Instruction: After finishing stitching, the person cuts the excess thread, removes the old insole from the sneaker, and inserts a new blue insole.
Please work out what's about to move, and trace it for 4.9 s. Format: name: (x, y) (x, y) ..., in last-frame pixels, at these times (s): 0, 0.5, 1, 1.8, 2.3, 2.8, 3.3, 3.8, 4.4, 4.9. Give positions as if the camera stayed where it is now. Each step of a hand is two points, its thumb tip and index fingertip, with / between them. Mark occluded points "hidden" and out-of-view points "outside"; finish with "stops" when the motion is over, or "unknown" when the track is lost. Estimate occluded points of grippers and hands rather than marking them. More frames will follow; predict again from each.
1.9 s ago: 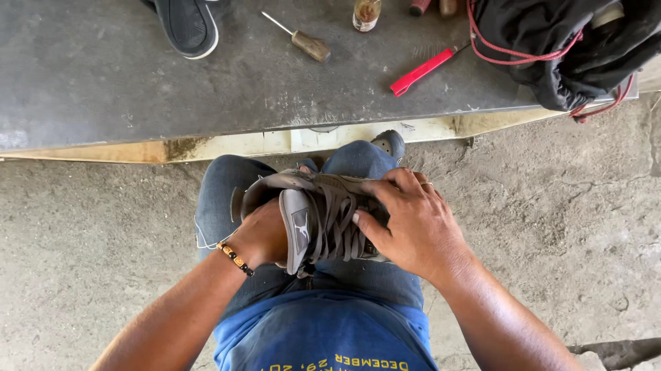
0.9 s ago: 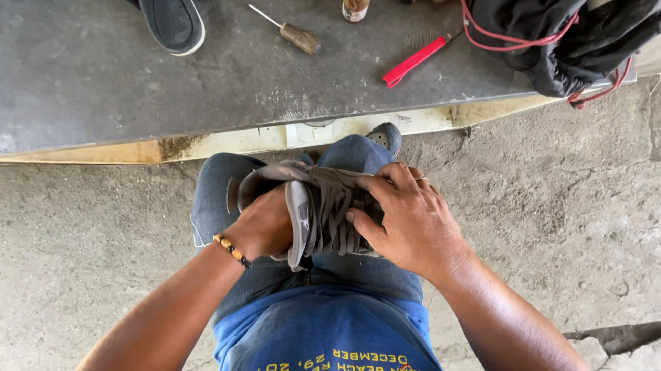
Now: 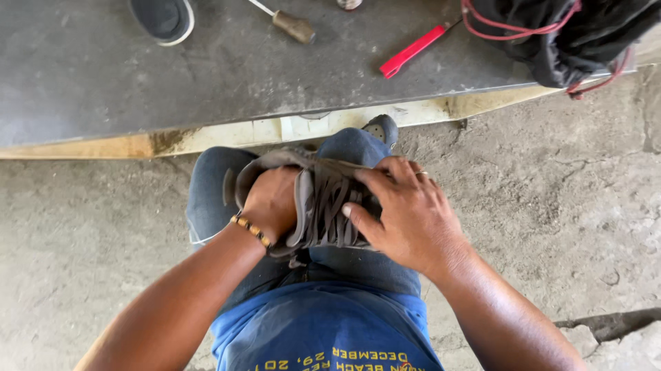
left hand: (317, 198)/(306, 207) (305, 197)/(298, 203) (301, 205)/(294, 207) (310, 192)/(302, 188) (304, 214)/(298, 203) (307, 198)/(301, 203) (319, 214)/(316, 201) (308, 204)/(299, 210) (306, 201)/(300, 202) (316, 207)/(324, 185)

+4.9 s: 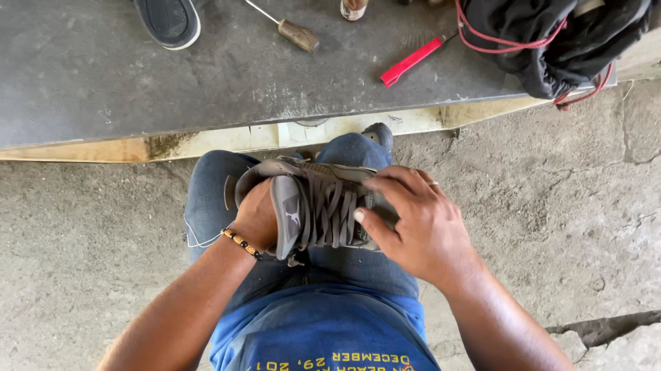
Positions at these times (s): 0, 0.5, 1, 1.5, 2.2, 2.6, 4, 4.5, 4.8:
gray high-top sneaker: (326, 207) (323, 204) (325, 201) (328, 197) (330, 198) (329, 195) (323, 195) (328, 202) (335, 191)
left hand: (315, 209)/(323, 188) (316, 203)/(315, 179) (295, 198)/(297, 198) (296, 206)/(293, 207) (293, 209)/(281, 210) (289, 196)/(290, 202) (314, 193)/(308, 191) (293, 213)/(287, 216) (155, 206)/(145, 223)
right hand: (361, 219)/(369, 190) (362, 204)/(365, 174) (367, 207)/(369, 175) (377, 191)/(380, 164) (373, 187)/(380, 162) (372, 191)/(380, 163) (362, 188)/(369, 159) (371, 192)/(370, 158) (384, 184)/(378, 153)

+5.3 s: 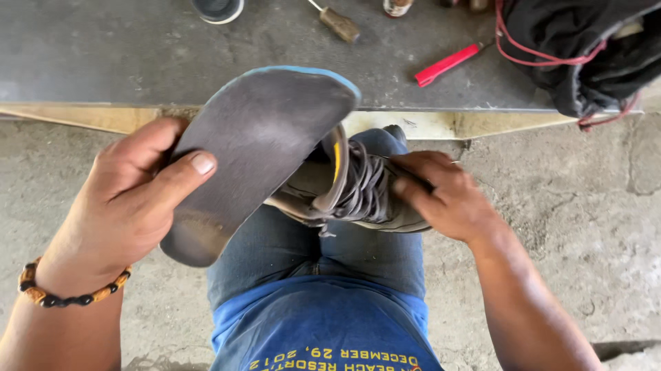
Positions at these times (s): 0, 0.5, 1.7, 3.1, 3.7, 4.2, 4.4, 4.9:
gray high-top sneaker: (356, 188) (328, 160) (344, 166) (328, 186) (326, 185) (328, 185) (328, 189) (324, 193)
gray and blue insole: (253, 155) (277, 232) (311, 204) (281, 178) hidden hidden hidden (354, 208)
left hand: (204, 162)/(177, 187) (254, 234)/(291, 208) (270, 206)/(281, 190) (283, 225)/(287, 219) (299, 228)/(292, 232) (300, 222)/(286, 236) (298, 233)/(282, 237) (291, 238)/(291, 228)
right hand: (400, 190)/(394, 165) (332, 225)/(336, 156) (399, 184)/(409, 136) (332, 200)/(335, 202) (323, 197)/(331, 190) (315, 195)/(326, 192) (319, 199)/(326, 190) (388, 199)/(378, 153)

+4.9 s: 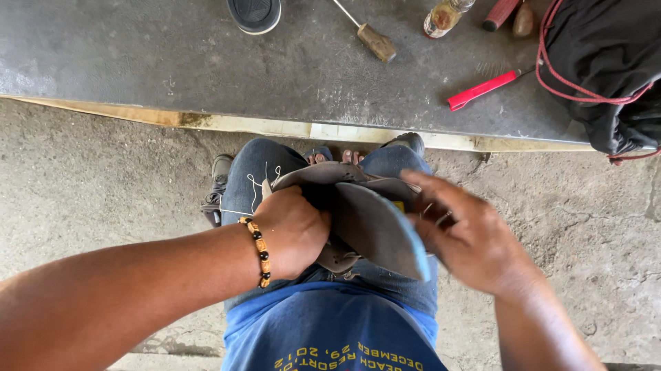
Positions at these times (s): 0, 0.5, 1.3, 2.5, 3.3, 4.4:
gray high-top sneaker: (346, 211) (375, 208) (383, 209) (381, 212) (375, 210) (373, 204)
gray and blue insole: (374, 227) (355, 220) (360, 201) (357, 210) (334, 202) hidden
left hand: (309, 251)/(310, 241) (312, 291)/(338, 236) (363, 241)/(348, 244) (350, 217)/(350, 207) (352, 215)/(361, 201) (349, 236)/(344, 240)
right hand: (413, 229)/(407, 182) (391, 240)/(369, 209) (401, 236)/(381, 211) (395, 255)/(377, 248) (368, 246)/(354, 236) (353, 232)/(335, 212)

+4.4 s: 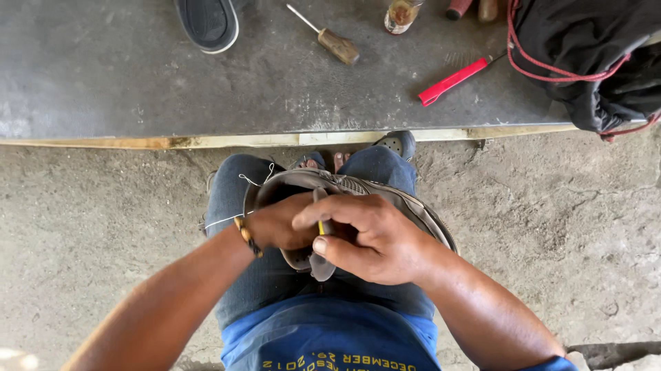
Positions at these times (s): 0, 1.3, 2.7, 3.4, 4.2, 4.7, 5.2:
gray high-top sneaker: (351, 206) (348, 212) (291, 237) (342, 230) (321, 233) (325, 216) (327, 214)
gray and blue insole: hidden hidden (324, 200) (364, 162) (385, 233) (292, 245) (262, 220)
left hand: (336, 239)/(331, 243) (337, 222)/(330, 225) (267, 191)/(264, 206) (350, 306)/(352, 250) (364, 320)/(371, 267) (322, 298)/(348, 284) (285, 293)/(294, 265)
right hand: (320, 242)/(299, 224) (408, 212)/(413, 187) (394, 209)/(377, 187) (407, 217)/(391, 191) (411, 360)/(380, 303) (356, 251)/(323, 241) (324, 231)/(321, 228)

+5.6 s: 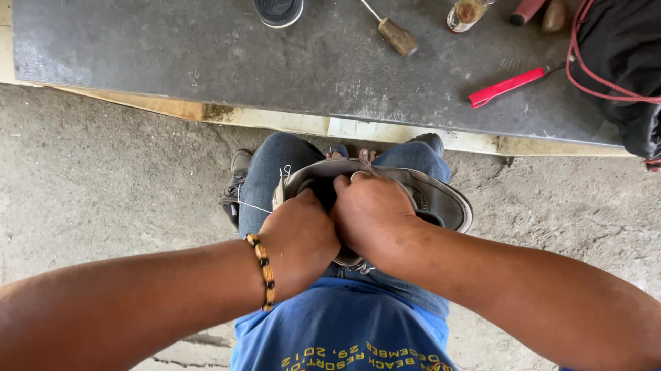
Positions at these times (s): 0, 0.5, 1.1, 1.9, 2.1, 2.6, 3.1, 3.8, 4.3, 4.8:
gray high-top sneaker: (370, 204) (367, 205) (372, 199) (381, 206) (381, 211) (382, 209) (377, 207) (357, 216) (368, 220) (370, 219)
gray and blue insole: (312, 190) (336, 207) (365, 227) (353, 224) (350, 205) (352, 193) hidden hidden hidden hidden
left hand: (320, 246)/(315, 254) (330, 240)/(315, 247) (303, 274)/(321, 230) (313, 291)/(326, 253) (331, 287)/(336, 241) (375, 229)/(366, 232) (356, 213)/(347, 214) (348, 219)/(358, 224) (317, 224)/(328, 228) (323, 231)/(335, 234)
right hand: (348, 210)/(350, 200) (340, 213)/(340, 204) (409, 255)/(390, 203) (379, 259)/(355, 224) (411, 223)/(396, 189) (394, 237)/(372, 207) (373, 256)/(346, 232) (406, 225)/(409, 178) (433, 194)/(438, 179) (433, 192)/(433, 183)

